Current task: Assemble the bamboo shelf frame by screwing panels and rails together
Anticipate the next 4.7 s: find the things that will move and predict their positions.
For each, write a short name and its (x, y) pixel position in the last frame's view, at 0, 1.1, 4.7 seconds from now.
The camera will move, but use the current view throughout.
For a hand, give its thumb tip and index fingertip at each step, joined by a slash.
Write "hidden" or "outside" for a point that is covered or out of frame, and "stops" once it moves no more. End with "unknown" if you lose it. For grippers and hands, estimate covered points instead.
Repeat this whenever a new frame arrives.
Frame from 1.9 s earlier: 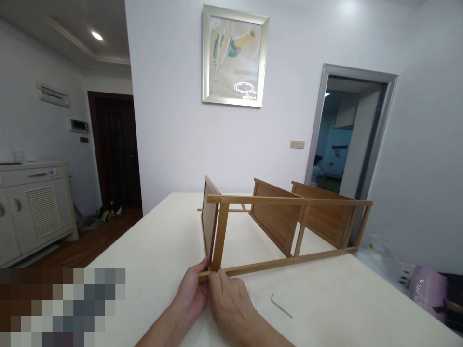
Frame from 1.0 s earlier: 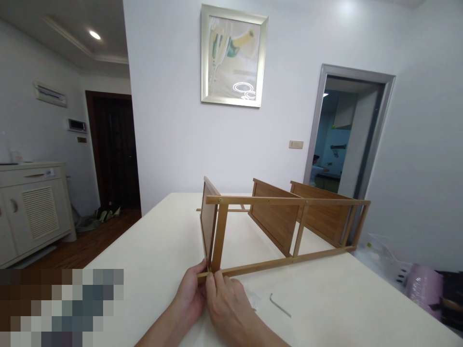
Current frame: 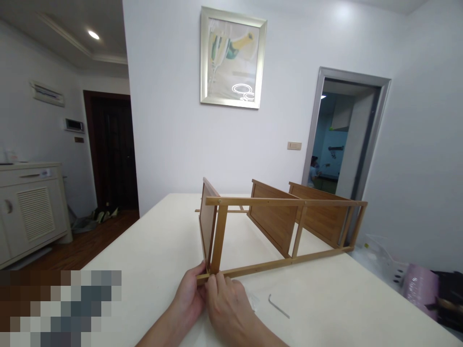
metal hex key: (277, 307) (277, 307) (199, 225)
left hand: (208, 261)/(211, 263) (204, 263)/(207, 263) (196, 232)/(200, 229)
right hand: (217, 289)/(209, 288) (293, 291)/(292, 293) unknown

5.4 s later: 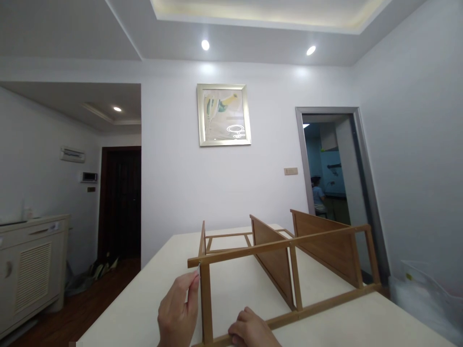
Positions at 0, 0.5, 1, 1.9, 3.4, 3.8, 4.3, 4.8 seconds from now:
right hand: (236, 338)/(228, 339) (210, 323)/(208, 317) (207, 332)/(209, 327) (196, 243)/(198, 239) (214, 341)/(213, 334) (219, 345)/(214, 344) stops

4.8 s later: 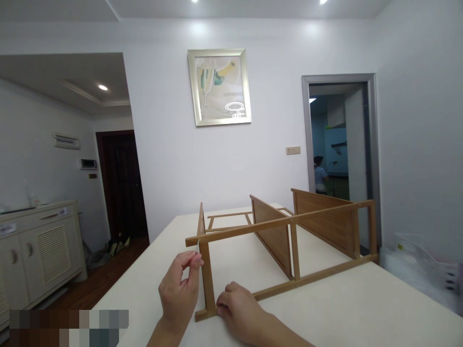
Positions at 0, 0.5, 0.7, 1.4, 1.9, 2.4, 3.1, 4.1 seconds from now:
left hand: (197, 257)/(198, 255) (197, 256)/(199, 248) (194, 258)/(203, 250) (202, 257)/(205, 253) (200, 259)/(191, 253) (197, 260)/(190, 255) (190, 253)/(198, 246) (191, 249)/(200, 249)

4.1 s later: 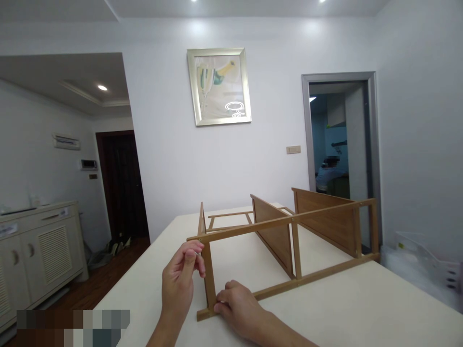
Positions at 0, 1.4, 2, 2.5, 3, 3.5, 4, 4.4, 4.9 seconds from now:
left hand: (192, 249)/(201, 248) (199, 258)/(204, 247) (200, 258)/(206, 246) (204, 259)/(209, 252) (203, 256)/(207, 252) (204, 254)/(195, 248) (204, 255)/(203, 249) (196, 258)/(202, 246) (192, 248)/(200, 244)
right hand: (217, 306)/(216, 310) (217, 307)/(216, 308) (217, 307)/(216, 309) (217, 306)/(216, 309) (223, 271)/(213, 259) (219, 252)/(216, 227) (220, 253)/(216, 228) (222, 256)/(217, 233) (215, 278)/(213, 282)

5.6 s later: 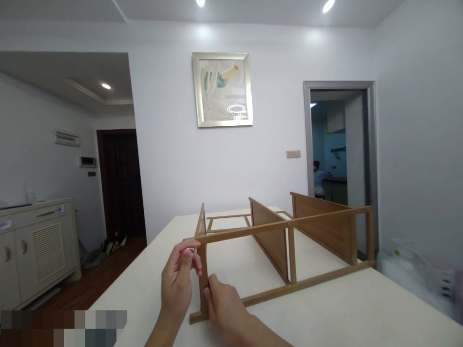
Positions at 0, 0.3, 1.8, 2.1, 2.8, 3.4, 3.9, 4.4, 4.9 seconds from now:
metal hex key: (192, 252) (193, 251) (192, 247) (193, 246) (190, 250) (192, 248) (191, 249) (193, 248) (195, 325)
left hand: (188, 249)/(196, 248) (190, 253)/(192, 246) (193, 256)/(200, 246) (194, 257)/(200, 247) (187, 260)/(201, 248) (192, 256)/(200, 247) (196, 256)/(200, 252) (196, 259)/(201, 259) (193, 329)/(199, 335)
right hand: (208, 290)/(205, 290) (206, 292)/(204, 291) (207, 290)/(204, 291) (207, 291)/(204, 292) (207, 288)/(204, 292) (206, 289)/(204, 292) (206, 289)/(204, 292) (206, 288)/(204, 290) (252, 292)/(249, 294)

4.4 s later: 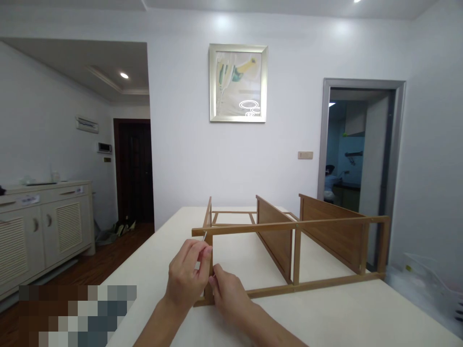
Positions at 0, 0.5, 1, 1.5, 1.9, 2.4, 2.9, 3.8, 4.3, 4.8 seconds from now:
bamboo shelf frame: (284, 246) (283, 246) (280, 244) (280, 244) (280, 245) (280, 244) (281, 244) (280, 239) (273, 236) (272, 236)
metal hex key: (205, 238) (202, 309) (202, 309) (201, 309) (200, 310) (193, 294) (202, 306) (207, 308) (208, 302) (187, 258)
left hand: (207, 249)/(212, 250) (200, 313)/(205, 318) (203, 323)/(204, 329) (202, 320)/(203, 328) (203, 320)/(202, 329) (191, 296)/(190, 299) (205, 322)/(204, 324) (210, 328)/(210, 332) (208, 319)/(208, 322) (191, 267)/(191, 264)
right hand: (213, 277)/(210, 279) (256, 287)/(254, 288) (254, 288)/(253, 296) (253, 287)/(252, 294) (253, 288)/(254, 296) (254, 286)/(254, 292) (261, 294)/(256, 293) (254, 284)/(262, 296) (257, 280)/(254, 274) (262, 272)/(254, 274)

